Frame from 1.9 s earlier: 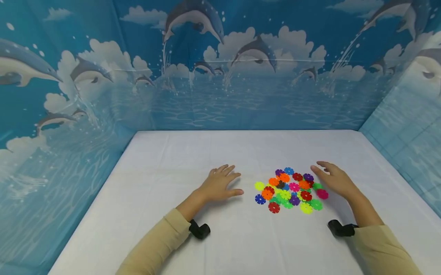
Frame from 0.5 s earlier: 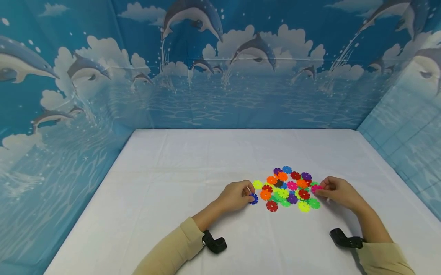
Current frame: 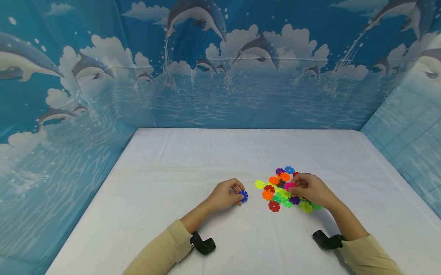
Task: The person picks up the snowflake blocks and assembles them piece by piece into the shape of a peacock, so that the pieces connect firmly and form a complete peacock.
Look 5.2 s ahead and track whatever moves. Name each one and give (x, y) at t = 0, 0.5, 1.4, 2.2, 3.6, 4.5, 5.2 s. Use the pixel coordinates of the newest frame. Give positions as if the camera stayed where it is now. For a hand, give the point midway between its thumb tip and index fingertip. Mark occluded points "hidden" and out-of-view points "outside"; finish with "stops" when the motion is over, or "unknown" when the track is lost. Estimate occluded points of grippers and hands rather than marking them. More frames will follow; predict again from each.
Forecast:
pink snowflake block: (290, 186) (256, 188) (245, 194) (241, 183) (240, 182) (243, 183) (242, 185)
purple snowflake block: (309, 177) (309, 177) (309, 177) hidden (289, 171) (245, 188) (248, 189)
right hand: (296, 188) (264, 190) (253, 196) (301, 170) (296, 172) (253, 189) (256, 189)

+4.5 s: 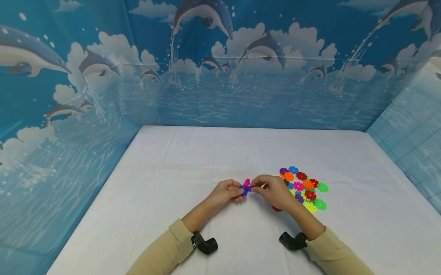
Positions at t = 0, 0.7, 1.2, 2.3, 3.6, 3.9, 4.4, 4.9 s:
pink snowflake block: (247, 183) (246, 184) (240, 183) (239, 181) (241, 182) (240, 183) (237, 181) (234, 178)
purple snowflake block: (249, 187) (252, 188) (247, 183) (246, 181) (247, 184) (246, 184) (243, 179) (240, 176)
light green snowflake block: (322, 187) (322, 187) (322, 187) (287, 182) (249, 190) (249, 190) (248, 184) (246, 179)
right hand: (258, 189) (260, 189) (323, 181) (292, 183) (255, 193) (254, 193) (278, 181) (314, 182)

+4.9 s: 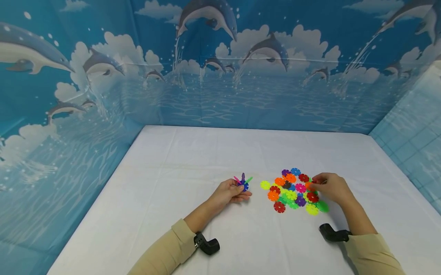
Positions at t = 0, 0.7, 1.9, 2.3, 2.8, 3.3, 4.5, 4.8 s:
orange snowflake block: (309, 186) (299, 184) (252, 189) (253, 187) stops
red snowflake block: (317, 185) (317, 185) (317, 185) (317, 185) (317, 185) (317, 185) (315, 183) (300, 181)
right hand: (318, 184) (306, 185) (258, 192) (257, 189) (278, 184) (317, 180) (324, 184) (306, 182)

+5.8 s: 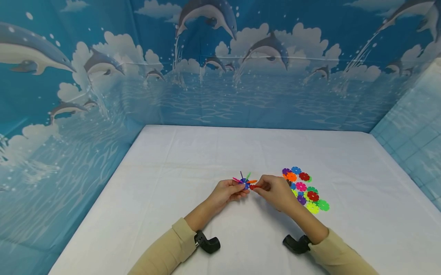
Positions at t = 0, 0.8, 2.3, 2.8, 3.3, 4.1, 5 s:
red snowflake block: (304, 176) (304, 176) (304, 176) (300, 175) (272, 182) (260, 187) (260, 189)
right hand: (262, 190) (256, 190) (311, 177) (304, 178) (281, 182) (268, 189) (267, 191)

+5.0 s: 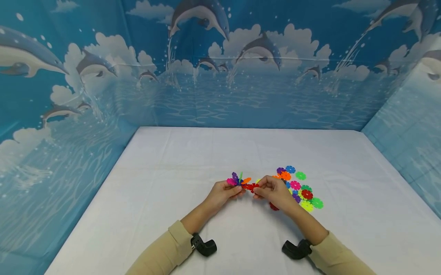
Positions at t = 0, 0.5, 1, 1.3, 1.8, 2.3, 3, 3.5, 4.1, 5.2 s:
red snowflake block: (307, 195) (307, 194) (307, 193) (308, 191) (307, 197) (271, 192) (258, 187) stops
right hand: (262, 189) (289, 189) (308, 193) (312, 192) (310, 193) (279, 190) (264, 186) (265, 188) (265, 188) (307, 171)

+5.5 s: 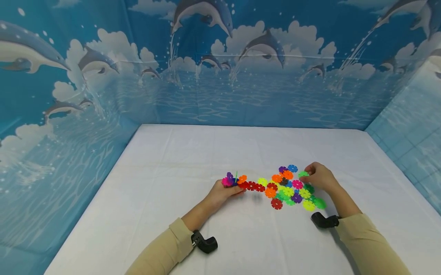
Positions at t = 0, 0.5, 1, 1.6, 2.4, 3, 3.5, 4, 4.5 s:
light green snowflake block: (303, 176) (291, 175) (262, 182) (256, 187) (259, 185) (264, 184) (261, 185) stops
right hand: (310, 176) (297, 177) (270, 184) (264, 190) (267, 188) (273, 183) (304, 182) (310, 191) (305, 187)

